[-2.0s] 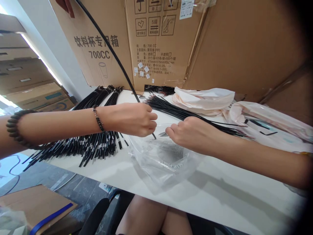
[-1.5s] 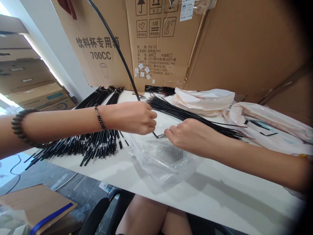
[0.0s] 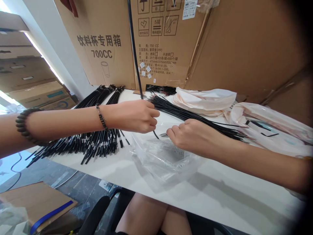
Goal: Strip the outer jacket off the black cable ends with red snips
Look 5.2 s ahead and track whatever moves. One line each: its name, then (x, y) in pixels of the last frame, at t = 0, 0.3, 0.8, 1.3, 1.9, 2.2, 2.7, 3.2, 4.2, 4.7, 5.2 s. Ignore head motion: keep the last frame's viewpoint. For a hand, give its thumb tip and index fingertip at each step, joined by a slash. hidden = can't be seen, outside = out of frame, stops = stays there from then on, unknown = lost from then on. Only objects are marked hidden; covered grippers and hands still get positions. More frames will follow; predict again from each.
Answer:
black cable: (136, 62) (137, 61) (136, 63) (122, 62) (128, 64) (125, 64) (122, 66) (120, 67) (123, 80) (107, 81) (104, 86)
left hand: (153, 125)/(143, 126) (154, 125)/(145, 127) (155, 127)/(146, 129) (156, 127)/(146, 129) (155, 125)/(145, 127) (157, 124)/(148, 125) (156, 122)/(154, 126) (153, 120)/(147, 125) (150, 121)/(148, 127) (147, 120)/(149, 126) (146, 120)/(148, 126)

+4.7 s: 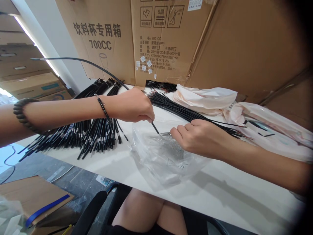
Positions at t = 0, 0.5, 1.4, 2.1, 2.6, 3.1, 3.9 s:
black cable: (106, 72) (102, 78) (88, 75) (78, 81) (80, 78) (72, 82) (51, 80)
left hand: (147, 115)/(149, 122) (147, 115)/(148, 122) (144, 111)/(145, 119) (148, 115)/(142, 124) (148, 116)/(140, 123) (152, 115)/(141, 122) (152, 120)/(138, 126)

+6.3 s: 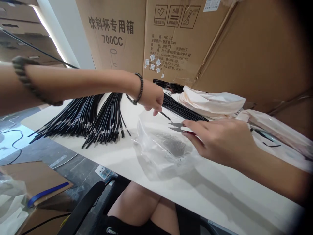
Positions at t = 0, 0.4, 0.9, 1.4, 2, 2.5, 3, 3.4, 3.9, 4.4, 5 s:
black cable: (66, 63) (102, 52) (160, 105) (166, 113) (167, 110) (161, 114) (155, 96) (153, 97) (159, 108) (156, 115) (100, 111)
red snips: (183, 129) (184, 134) (241, 97) (214, 109) (220, 107) (224, 112) (193, 124) (196, 114) (193, 117) (184, 120) (174, 130)
left hand: (160, 105)/(154, 108) (147, 113)/(143, 116) (156, 107)/(154, 106) (155, 117)/(153, 122) (156, 113)/(154, 119) (162, 114)/(156, 122) (156, 99)/(149, 105) (151, 99)/(147, 101) (156, 112)/(151, 111) (156, 118)/(146, 121) (150, 124)/(137, 131)
right hand: (190, 129)/(187, 125) (185, 137)/(185, 143) (221, 93)/(220, 104) (199, 104)/(192, 114) (202, 107)/(198, 110) (205, 113)/(216, 121) (192, 124)/(194, 120) (194, 111)/(191, 119) (187, 112)/(190, 127) (179, 117)/(187, 131) (172, 129)/(176, 138)

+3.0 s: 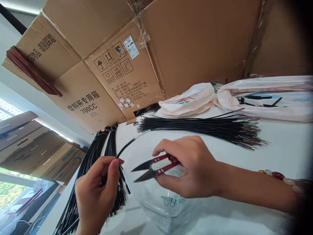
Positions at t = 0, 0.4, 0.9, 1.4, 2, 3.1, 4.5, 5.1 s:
black cable: (119, 155) (120, 155) (133, 158) (136, 163) (78, 203) (81, 199) (77, 197) (77, 208)
red snips: (157, 166) (163, 146) (164, 147) (162, 151) (165, 161) (163, 164) (164, 157) (158, 160)
left hand: (118, 161)/(119, 164) (117, 161)/(117, 161) (130, 165)/(128, 165) (135, 169)/(132, 173) (138, 173)/(130, 189) (137, 174)/(132, 186) (137, 169)/(133, 178) (135, 172)/(129, 177)
right hand: (155, 170)/(158, 160) (156, 148)/(164, 150) (156, 147)/(169, 157) (156, 151)/(171, 161) (162, 162)/(172, 168) (161, 162)/(172, 172) (160, 158)/(175, 165) (156, 161)/(169, 168)

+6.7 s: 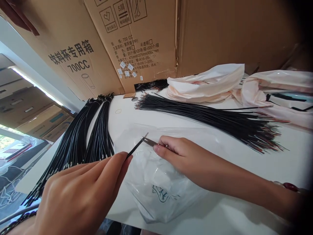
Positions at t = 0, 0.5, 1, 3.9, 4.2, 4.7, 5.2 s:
black cable: hidden hidden (33, 102) (112, 106) (111, 109) (121, 95) (93, 106)
red snips: (156, 145) (156, 145) (175, 155) (159, 157) (159, 157) (161, 148) (184, 122)
right hand: (153, 145)/(166, 160) (153, 144)/(166, 158) (167, 149)/(195, 165) (150, 161)/(180, 163) (152, 160)/(180, 162) (160, 148)/(180, 150) (160, 140)/(174, 134)

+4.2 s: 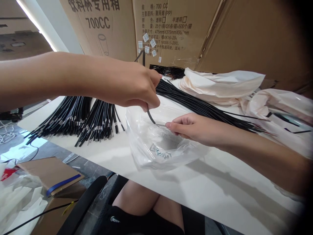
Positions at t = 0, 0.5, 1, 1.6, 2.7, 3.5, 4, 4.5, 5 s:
black cable: (144, 61) (150, 57) (123, 57) (138, 111) (156, 95) (158, 96) (157, 96) (155, 83) (155, 94)
red snips: (165, 125) (166, 122) (198, 100) (188, 97) (213, 80) (202, 92) (215, 81) (205, 91) (201, 93)
left hand: (157, 101)/(138, 109) (151, 98)/(146, 109) (149, 103)/(140, 106) (138, 116)/(140, 113) (144, 100)/(147, 104) (150, 93)/(146, 102) (157, 91)/(135, 106) (170, 79)/(134, 100) (159, 87)/(134, 105)
right hand: (159, 126)/(181, 134) (164, 122)/(182, 127) (172, 110)/(183, 112) (169, 104)/(173, 110) (181, 87)/(182, 93) (182, 99)/(188, 103) (191, 85)/(193, 89) (194, 90)/(197, 89) (193, 90)/(197, 89)

